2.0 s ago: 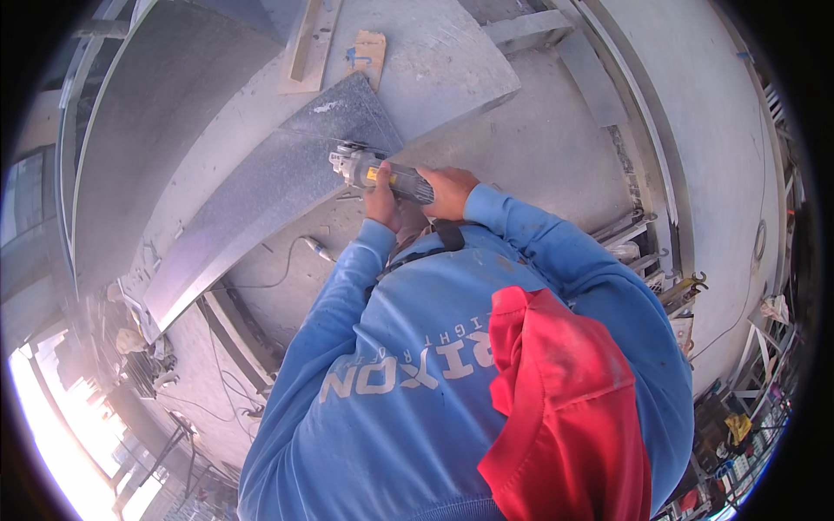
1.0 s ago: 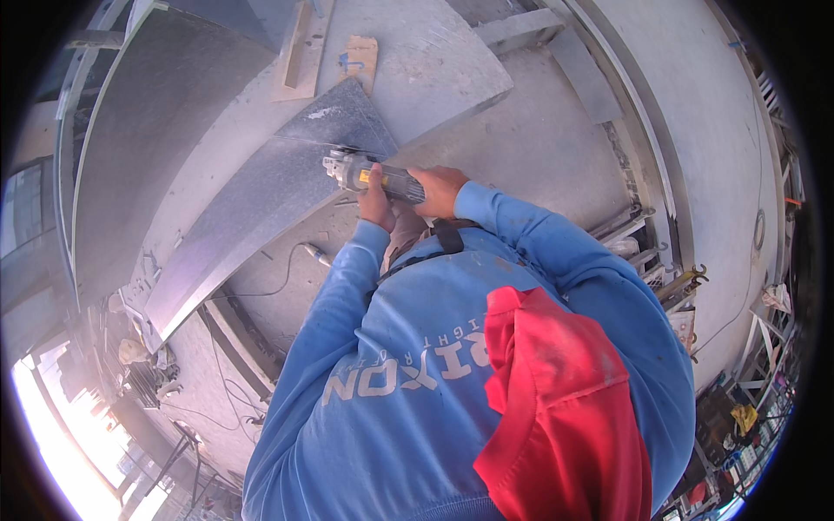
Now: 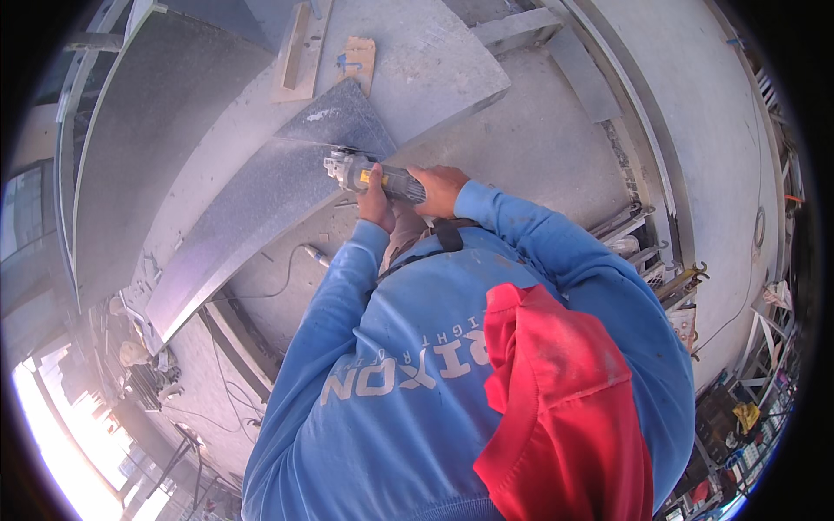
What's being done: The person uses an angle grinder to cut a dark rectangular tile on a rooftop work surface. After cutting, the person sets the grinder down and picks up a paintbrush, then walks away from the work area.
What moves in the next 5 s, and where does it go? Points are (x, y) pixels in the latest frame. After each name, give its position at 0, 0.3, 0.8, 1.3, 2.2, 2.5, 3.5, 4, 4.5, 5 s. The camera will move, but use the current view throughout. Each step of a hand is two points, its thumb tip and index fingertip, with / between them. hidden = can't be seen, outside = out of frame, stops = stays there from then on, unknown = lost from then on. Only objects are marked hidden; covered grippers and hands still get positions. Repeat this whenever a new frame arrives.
grey angle grinder: (373, 176) (384, 179) (372, 175) (381, 178) (381, 179) (374, 178) (377, 179) (385, 180) (378, 179) (389, 181)
left hand: (373, 165)/(381, 167) (383, 169)/(390, 172) (371, 164)/(382, 168) (383, 171)/(388, 174) (382, 171)/(391, 175) (375, 168)/(386, 174) (376, 169)/(388, 174) (387, 169)/(399, 175) (377, 170)/(390, 174) (390, 174)/(399, 174)
right hand: (419, 209)/(412, 170) (430, 211)/(422, 175) (418, 207)/(412, 170) (429, 213)/(423, 174) (428, 211)/(420, 172) (420, 210)/(414, 171) (424, 209)/(416, 170) (433, 212)/(425, 173) (426, 210)/(418, 172) (436, 215)/(428, 175)

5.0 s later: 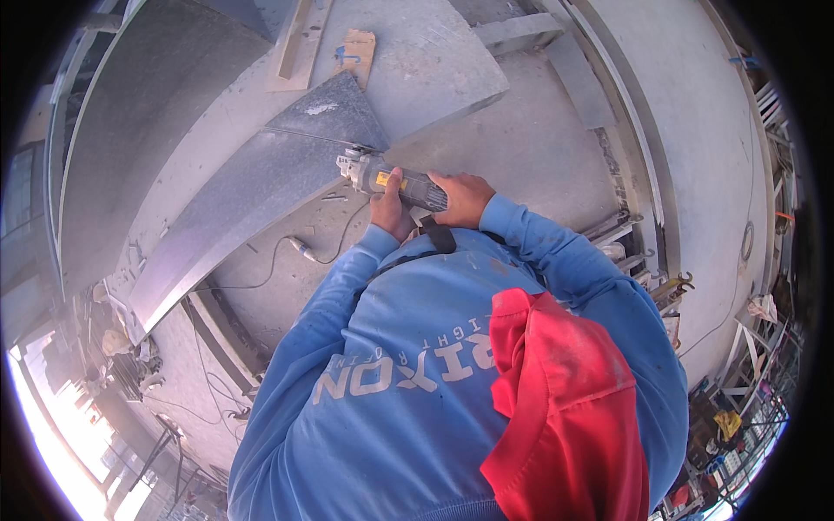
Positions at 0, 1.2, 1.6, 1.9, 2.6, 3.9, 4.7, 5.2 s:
grey angle grinder: (391, 180) (382, 178) (382, 178) (383, 179) (381, 179) (331, 197) (291, 354) (290, 362)
left hand: (392, 172)/(401, 172) (386, 169)/(392, 174) (386, 171)/(393, 173) (386, 170)/(393, 171) (382, 169)/(390, 173) (329, 183)/(345, 176) (275, 363)/(275, 340) (275, 371)/(274, 354)
right hand: (438, 217)/(431, 176) (429, 213)/(423, 173) (430, 212)/(423, 173) (431, 214)/(424, 173) (427, 213)/(419, 175) (386, 229)/(374, 182) (375, 133)/(394, 133) (367, 88)/(375, 93)

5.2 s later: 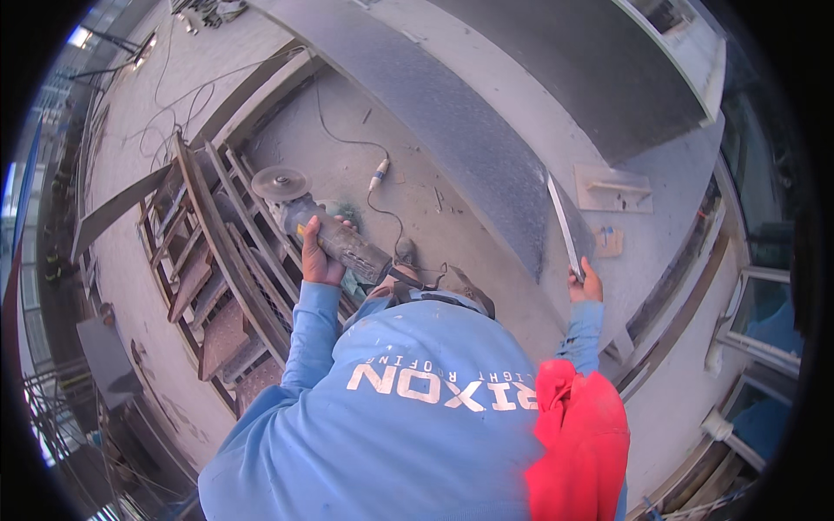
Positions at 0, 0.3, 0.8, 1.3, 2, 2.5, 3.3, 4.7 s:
grey angle grinder: (326, 234) (300, 231) (249, 203) (236, 150) (227, 85) (199, 83) (206, 57) (219, 27)
triangular dark tile offcut: (569, 227) (564, 229) (506, 155) (426, 82) (340, 35) (246, 53) outside outside
left hand: (311, 219)/(326, 210) (283, 216)/(298, 213) (235, 192)/(246, 184) (223, 142)/(230, 140) (214, 76)/(221, 82) (190, 77)/(196, 81) (204, 51)/(209, 54) (220, 23)/(227, 24)
right hand: (584, 256)/(577, 259) (580, 259)/(572, 258) (534, 188)/(527, 194) (441, 97)/(442, 103) (353, 27)/(357, 32) (251, 41)/(258, 50) (234, 41)/(249, 41) (216, 40)/(228, 40)

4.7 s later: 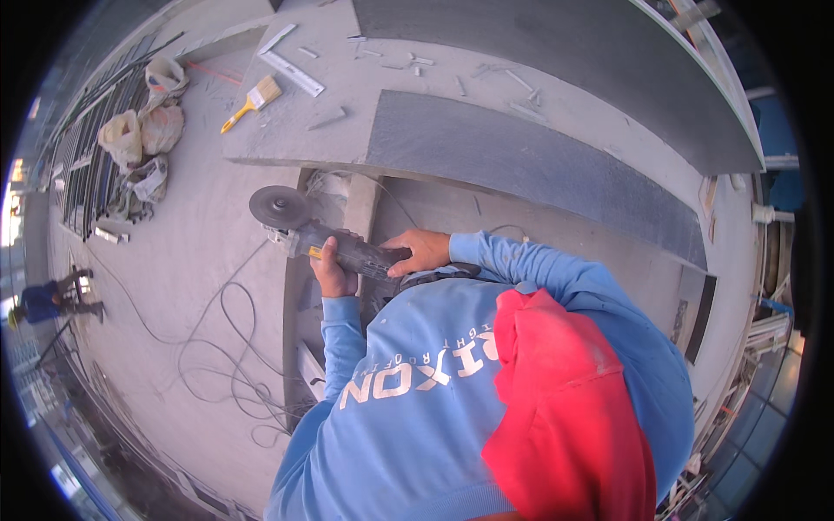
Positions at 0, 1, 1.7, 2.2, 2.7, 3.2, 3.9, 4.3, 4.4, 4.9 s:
grey angle grinder: (331, 245) (401, 181) (435, 155) (402, 167) (398, 170) (396, 167) (396, 167) (396, 166) (394, 163) (402, 155)
left hand: (331, 237)/(334, 227) (391, 173)/(406, 169) (414, 164)/(416, 158) (390, 177)/(384, 177) (380, 184)/(380, 177) (383, 177)/(375, 182) (383, 177)/(377, 181) (382, 177)/(378, 179) (381, 174)/(378, 171) (391, 165)/(386, 165)
right hand: (390, 276)/(379, 255) (452, 195)/(419, 161) (490, 149)/(450, 133) (454, 158)/(415, 145) (447, 159)/(409, 147) (445, 157)/(407, 144) (444, 156)/(407, 145) (442, 151)/(404, 143) (440, 142)/(401, 140) (446, 131)/(407, 131)

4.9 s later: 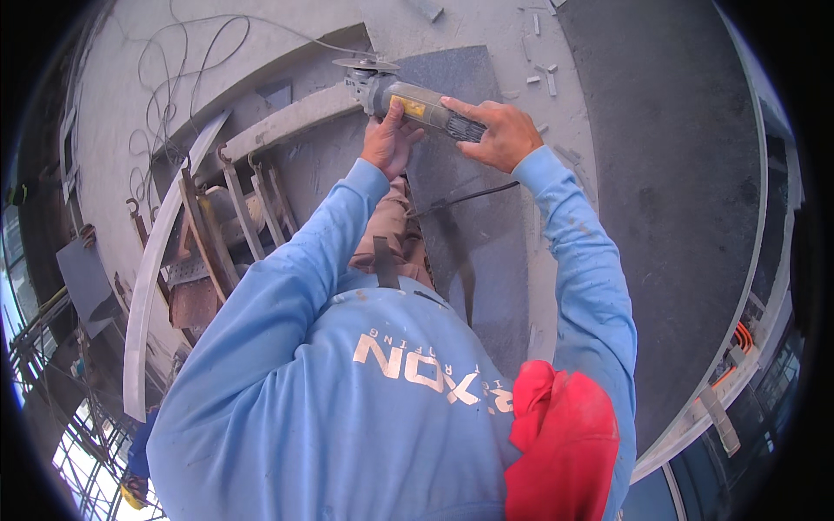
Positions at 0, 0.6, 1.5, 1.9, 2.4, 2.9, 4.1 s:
right hand: (467, 142)/(443, 98) (452, 147)/(439, 100) (443, 146)/(434, 101) (439, 146)/(430, 101) (440, 147)/(432, 102) (440, 150)/(433, 105) (448, 157)/(444, 111)

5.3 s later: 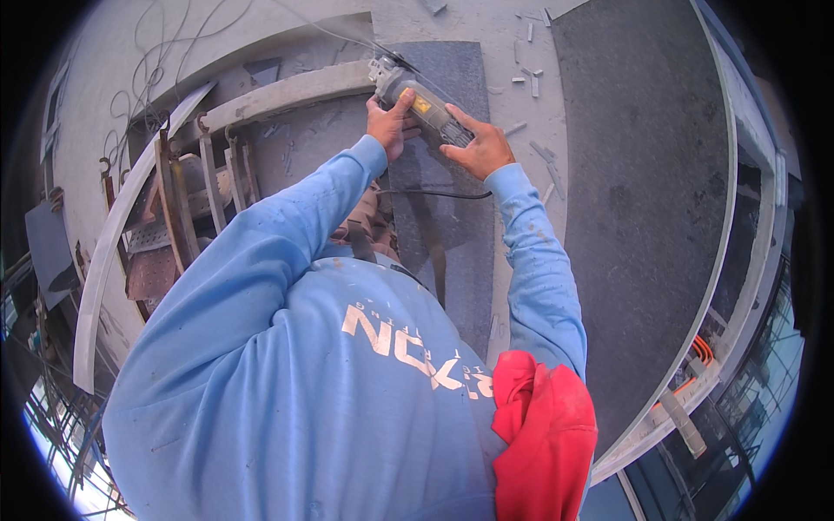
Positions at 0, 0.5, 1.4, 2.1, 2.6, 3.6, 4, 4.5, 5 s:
grey angle grinder: (421, 103) (426, 108) (437, 116) (442, 121) (444, 124) (454, 132) (456, 133) (464, 141) (467, 143)
left hand: (413, 91)/(383, 95) (421, 97)/(390, 98) (428, 104)/(430, 114) unknown
right hand: (445, 150)/(448, 105) (451, 157)/(455, 112) (460, 166)/(465, 120) (464, 171)/(470, 125) (468, 174)/(473, 129) (477, 182)/(482, 137) (480, 183)/(485, 139) (488, 192)/(493, 148) (490, 195)/(495, 151)

